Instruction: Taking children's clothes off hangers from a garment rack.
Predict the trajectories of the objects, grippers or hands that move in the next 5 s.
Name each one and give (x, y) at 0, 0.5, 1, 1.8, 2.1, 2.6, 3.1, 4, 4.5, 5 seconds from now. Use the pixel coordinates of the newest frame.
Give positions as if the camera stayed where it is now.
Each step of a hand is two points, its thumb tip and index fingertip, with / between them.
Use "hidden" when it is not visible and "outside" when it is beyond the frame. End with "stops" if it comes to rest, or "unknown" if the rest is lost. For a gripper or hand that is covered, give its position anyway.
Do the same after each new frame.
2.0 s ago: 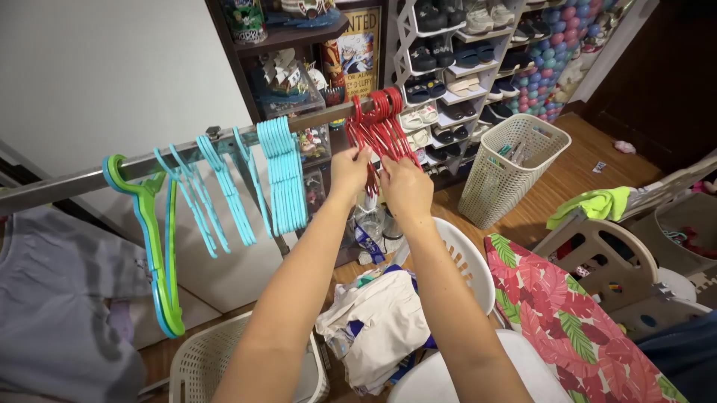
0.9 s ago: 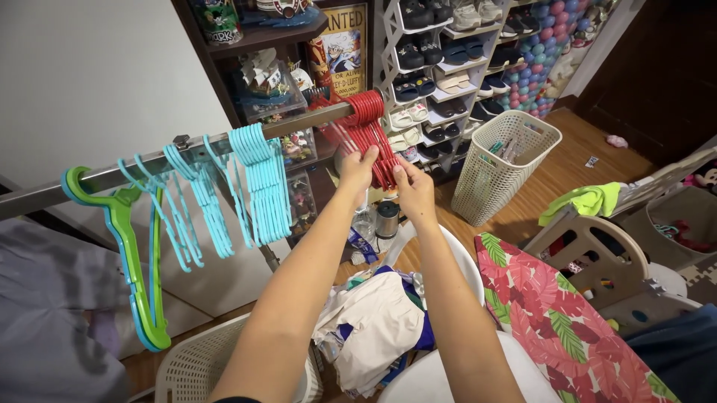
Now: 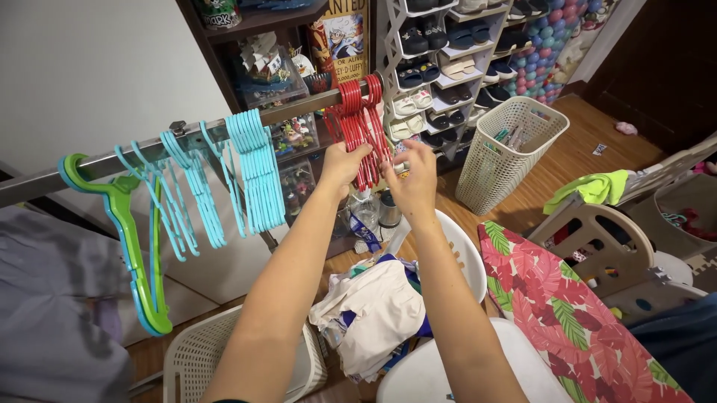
bunch of red hangers: (361, 128) (356, 130) (356, 130) (354, 134) (352, 136) (339, 141) (373, 127) (370, 111) (368, 125) (374, 126)
left hand: (368, 145)/(372, 144) (364, 148)/(368, 148) (359, 148)/(363, 150) (358, 152)/(361, 153) (352, 150)/(356, 156) (343, 155)/(347, 161) (382, 139)/(386, 149) (374, 124)/(353, 104) (375, 156)/(349, 132) (196, 329)/(195, 286)
right hand: (384, 165)/(397, 162) (378, 164)/(385, 155) (365, 158)/(369, 160) (369, 167)/(379, 170) (383, 159)/(389, 161) (382, 162)/(391, 163) (393, 173)/(406, 145) (388, 141)/(387, 119) (402, 152)/(422, 128) (227, 266)/(230, 250)

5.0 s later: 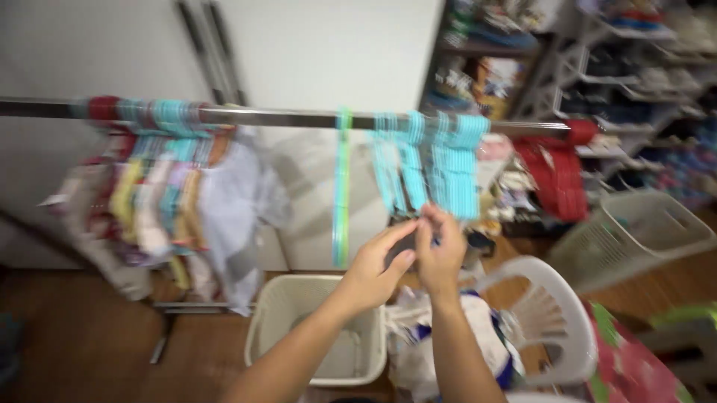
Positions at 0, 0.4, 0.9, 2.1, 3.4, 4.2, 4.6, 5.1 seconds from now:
pale lavender shorts: (241, 213) (241, 213) (230, 206) (367, 323) (446, 322) (450, 339) (427, 340) (454, 341)
red hanger: (222, 137) (222, 137) (220, 142) (421, 308) (534, 168) (513, 173) stops
left hand: (409, 254)/(414, 223) (212, 251)/(208, 227) (161, 257)/(159, 235) (374, 355)/(366, 346) (471, 302)/(463, 288) (445, 293)/(452, 281) (411, 297)/(413, 291) (461, 295)/(471, 275)
right hand: (423, 221)/(427, 210) (230, 214)/(232, 199) (197, 152)/(203, 162) (425, 301)/(415, 302) (539, 170)/(543, 173) (492, 351)/(500, 353) (448, 373)/(448, 371) (505, 344)/(541, 352)

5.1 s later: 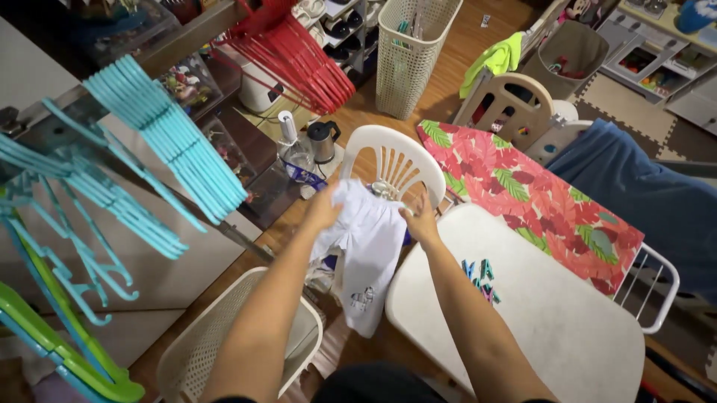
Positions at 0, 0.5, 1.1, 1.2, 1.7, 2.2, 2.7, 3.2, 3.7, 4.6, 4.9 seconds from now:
pale lavender shorts: (364, 246) (330, 260) stops
tan child's shirt: outside outside outside outside outside outside outside outside outside (265, 258) (291, 283)
turquoise hanger: hidden hidden outside outside outside outside outside outside outside (336, 281) (344, 289)
left hand: (343, 203)/(338, 181) (307, 286)/(302, 273) outside outside outside outside unknown
right hand: (399, 209)/(424, 192) (329, 270)/(330, 253) outside outside outside outside outside outside (54, 402)/outside (333, 263)/(324, 270) (331, 276)/(321, 278)

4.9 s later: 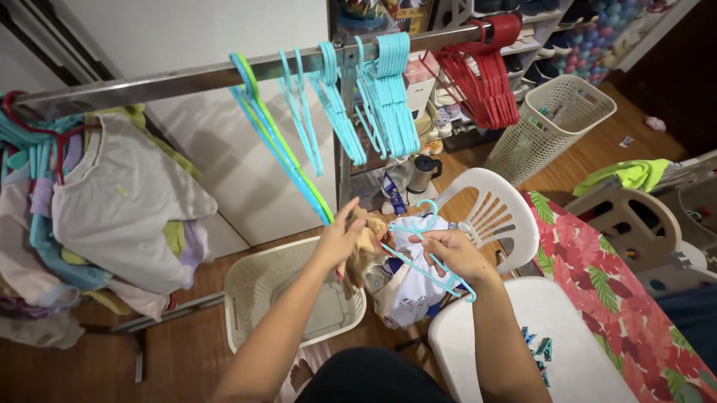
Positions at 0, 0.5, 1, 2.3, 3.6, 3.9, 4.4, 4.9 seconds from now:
tan child's shirt: (363, 249) (333, 236) (305, 235) (228, 228) (288, 259) (344, 280) (428, 248) (417, 250)
turquoise hanger: (430, 253) (408, 250) (405, 252) (290, 116) (301, 106) hidden hidden hidden
small bunch of turquoise hangers: (325, 110) (325, 110) (325, 110) (322, 112) (312, 119) stops
left hand: (362, 221)/(357, 201) (318, 208)/(319, 204) (291, 199)/(295, 216) (230, 178)/(226, 164) (296, 220)/(283, 209) (366, 242)/(365, 227) (385, 249)/(387, 240) (393, 196)/(394, 192)
right hand: (424, 239)/(411, 240) (408, 244)/(396, 246) (407, 244)/(423, 264) (285, 102)/(296, 119) (320, 178)/(341, 182) (361, 271)/(348, 250) (458, 261)/(467, 264) (459, 269)/(456, 273)

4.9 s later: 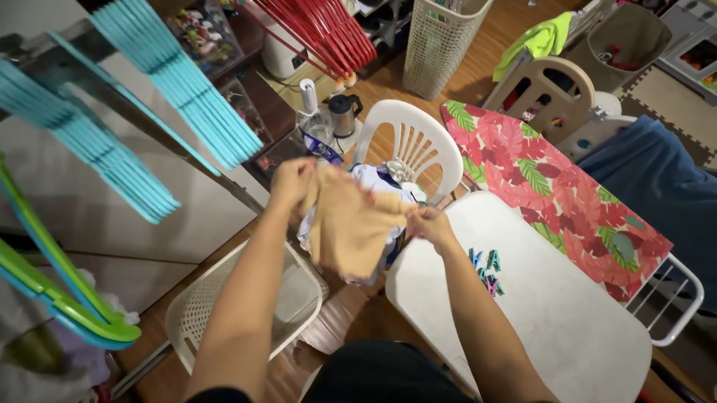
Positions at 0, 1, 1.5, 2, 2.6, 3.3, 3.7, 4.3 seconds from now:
tan child's shirt: (350, 224) (366, 231) stops
white child's shirt: outside outside outside outside outside (197, 366) (250, 273) (315, 212)
red hanger: outside outside outside outside outside (193, 301) (315, 256) (364, 185)
left hand: (312, 166)/(313, 160) (123, 352)/(115, 339) outside outside outside (115, 378)/(121, 376) (183, 289)/(192, 288) (286, 198)/(283, 193)
right hand: (410, 212)/(409, 216) (214, 347)/(204, 335) outside outside outside (170, 314)/(178, 324) (310, 245)/(304, 253) (367, 179)/(355, 189)

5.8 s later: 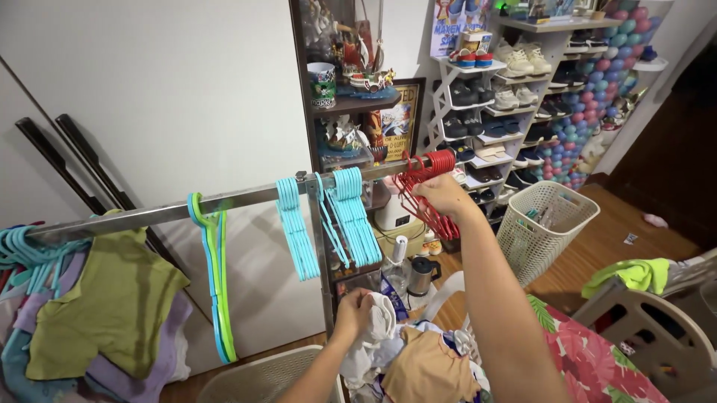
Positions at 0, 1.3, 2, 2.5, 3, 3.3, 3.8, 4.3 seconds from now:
white child's shirt: (372, 336) (430, 388) (431, 357) outside stops
red hanger: (417, 193) (410, 208) (410, 208) hidden hidden hidden hidden hidden
olive green child's shirt: (106, 302) (106, 302) (106, 302) (106, 302) (106, 302) (106, 302) (78, 378) outside
turquoise hanger: (43, 282) (43, 282) (43, 282) (43, 282) (43, 282) (43, 282) (33, 281) (1, 286)
left hand: (371, 296)/(374, 298) (382, 368)/(380, 365) (394, 355)/(395, 347) (260, 399)/(260, 382) (10, 402)/outside (7, 391)/outside outside outside
right hand: (415, 188)/(413, 199) outside outside/(461, 396) outside (107, 353)/(107, 343) (34, 323)/(53, 314) (17, 292)/(24, 312) outside

